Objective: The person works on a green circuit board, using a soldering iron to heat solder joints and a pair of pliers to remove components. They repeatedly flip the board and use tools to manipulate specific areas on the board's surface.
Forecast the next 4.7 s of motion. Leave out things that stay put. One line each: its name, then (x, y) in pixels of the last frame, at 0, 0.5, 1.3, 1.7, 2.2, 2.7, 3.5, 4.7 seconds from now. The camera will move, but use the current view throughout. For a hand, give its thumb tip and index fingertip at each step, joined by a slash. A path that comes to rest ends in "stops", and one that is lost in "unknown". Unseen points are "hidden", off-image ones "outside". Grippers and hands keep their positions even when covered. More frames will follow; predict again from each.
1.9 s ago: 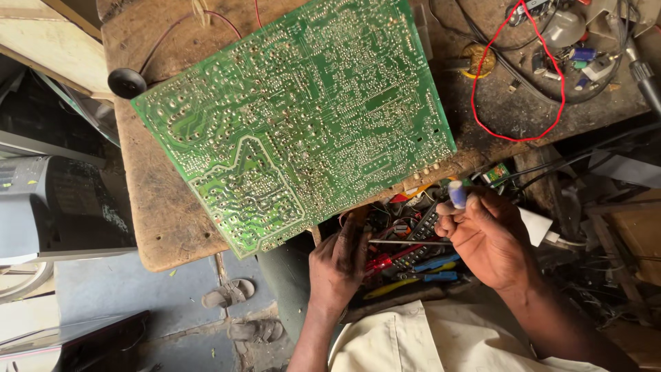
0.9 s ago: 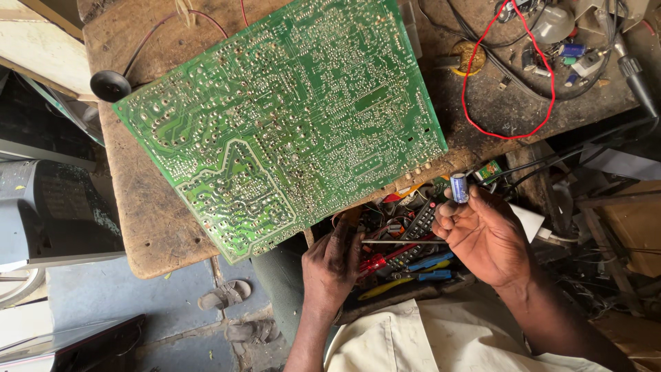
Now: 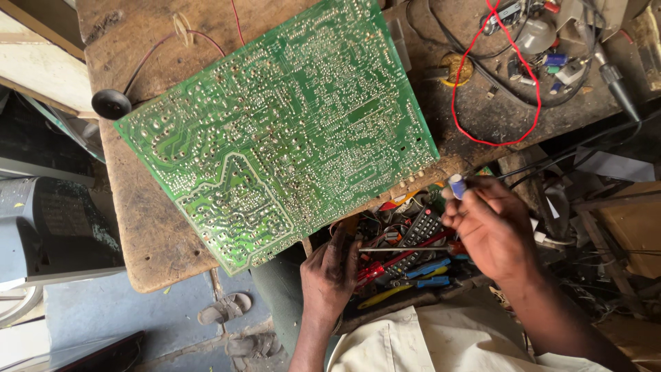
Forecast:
green circuit board: (281, 138) (281, 138) (281, 138) (281, 138) (283, 131) (294, 131) (290, 143) hidden
blue capacitor: (458, 187) (468, 160) (500, 65) hidden hidden hidden hidden hidden
left hand: (355, 245)/(341, 226) (353, 244)/(344, 228) (351, 248)/(338, 228) (356, 247)/(346, 246) (344, 248)/(324, 228) (184, 224)/(149, 215) (182, 222)/(168, 194) (349, 0)/outside
right hand: (472, 197)/(466, 187) (467, 169)/(473, 154) (571, 66)/(581, 67) (475, 150)/(482, 142) (404, 111)/(420, 84) (409, 106)/(420, 87) (415, 106)/(423, 84) (516, 183)/(570, 134)

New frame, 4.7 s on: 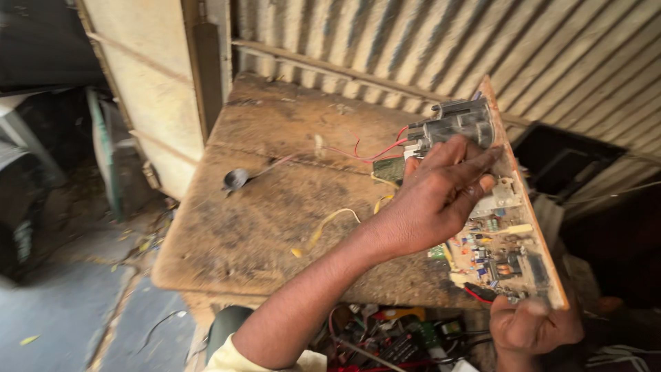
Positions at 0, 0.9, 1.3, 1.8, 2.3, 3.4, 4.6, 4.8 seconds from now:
green circuit board: (501, 207) (443, 129) (437, 125) (459, 135) (452, 130) (474, 130) (405, 237) (386, 246)
left hand: (493, 186)/(506, 149) (414, 191)/(402, 157) (412, 199)/(407, 169) (417, 208)/(413, 180) (414, 206)/(411, 179) (415, 199)/(411, 178) (374, 252)/(384, 242) (351, 263)/(366, 253)
right hand: (514, 291)/(538, 276) (623, 237)/outside (644, 219)/(658, 179) (655, 226)/outside (645, 211)/outside (630, 219)/(641, 181) (395, 345)/(412, 294) (363, 371)/(369, 317)

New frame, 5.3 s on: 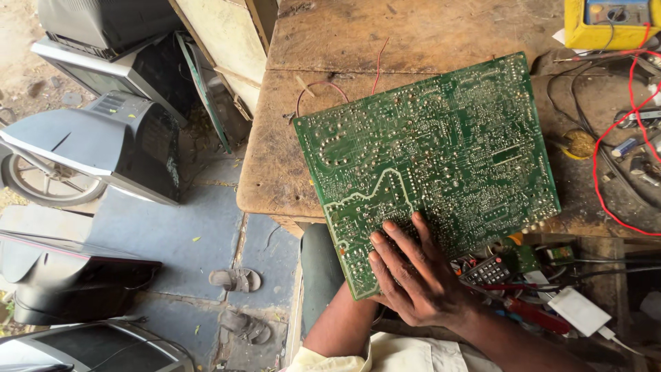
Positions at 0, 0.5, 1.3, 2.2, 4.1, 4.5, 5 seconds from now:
left hand: (399, 212)/(416, 201) (395, 212)/(413, 202) (379, 193)/(399, 183) (349, 171)/(371, 158) (335, 176)/(359, 162) stops

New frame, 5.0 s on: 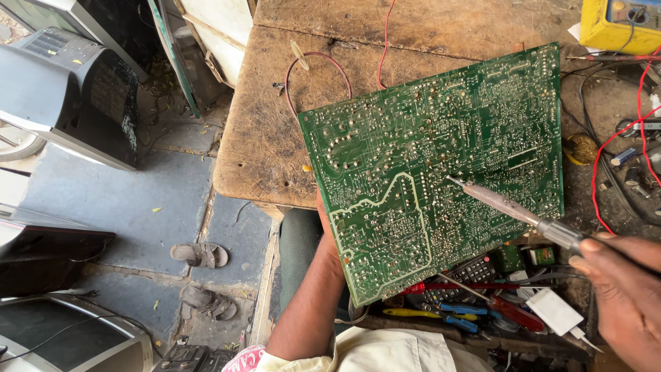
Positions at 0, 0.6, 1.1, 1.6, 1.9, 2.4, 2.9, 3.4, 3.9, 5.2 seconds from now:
soldering iron: (560, 234) (543, 240) (539, 244) (549, 243) (562, 244) (551, 240) (553, 236) (553, 232) (555, 232) (543, 224)
left hand: (327, 170)/(356, 156) (324, 172)/(355, 157) (326, 172)/(361, 158) (335, 168)/(371, 155) (337, 166)/(376, 155) (339, 166)/(378, 156) (339, 164)/(378, 156) (339, 165)/(378, 156) (338, 166)/(377, 157) (323, 172)/(359, 163)
right hand: (576, 264)/(586, 249) (564, 280)/(558, 250) (557, 286)/(553, 257) (565, 279)/(574, 259) (575, 272)/(590, 258) (568, 268)/(583, 251) (579, 267)/(588, 246) (578, 261)/(585, 235) (580, 262)/(587, 240) (564, 261)/(564, 230)

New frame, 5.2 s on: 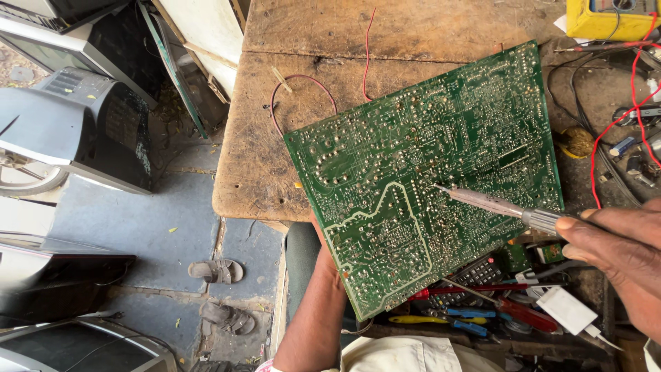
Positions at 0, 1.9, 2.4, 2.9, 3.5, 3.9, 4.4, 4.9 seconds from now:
green circuit board: (431, 176) (395, 184) (402, 178) (498, 156) (518, 123) (491, 156) (397, 166) (387, 170)
soldering iron: (542, 220) outside outside hidden hidden hidden outside outside
small dark capacitor with silver top: hidden hidden hidden hidden hidden (454, 270) (521, 297) (523, 292)
left hand: (320, 185)/(355, 173) (327, 186)/(363, 180) (316, 181)/(353, 172) (394, 101)/(434, 107) (405, 66)/(446, 62) (372, 94)/(412, 90) (313, 146)/(338, 137) (316, 159)/(339, 151)
right hand: (569, 256)/(563, 225) outside outside (615, 253)/(626, 243) (408, 202)/(415, 187) (464, 278)/(453, 257) (536, 307)/(525, 287) (537, 300)/(526, 283)

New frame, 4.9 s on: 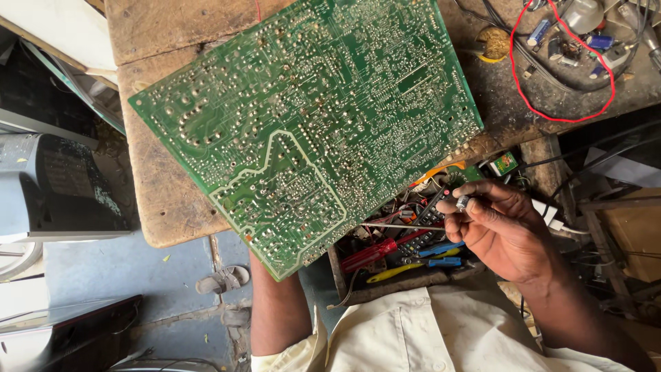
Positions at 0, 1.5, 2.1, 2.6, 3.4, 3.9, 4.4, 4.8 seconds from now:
green circuit board: (315, 126) (304, 129) (305, 125) (357, 96) (356, 93) (351, 97) (351, 94) (354, 88)
small dark capacitor with silver top: (463, 203) (474, 184) (531, 113) hidden hidden hidden hidden hidden
left hand: (235, 140)/(261, 123) (239, 140)/(259, 125) (243, 136)/(262, 121) (263, 123)/(283, 105) (240, 133)/(248, 106) (214, 137)/(257, 105) (198, 143)/(249, 121) (212, 127)/(242, 145)
right hand: (477, 205)/(463, 193) (484, 196)/(479, 170) (540, 123)/(540, 110) (496, 93)/(514, 67) (415, 162)/(413, 138) (423, 157)/(412, 138) stops

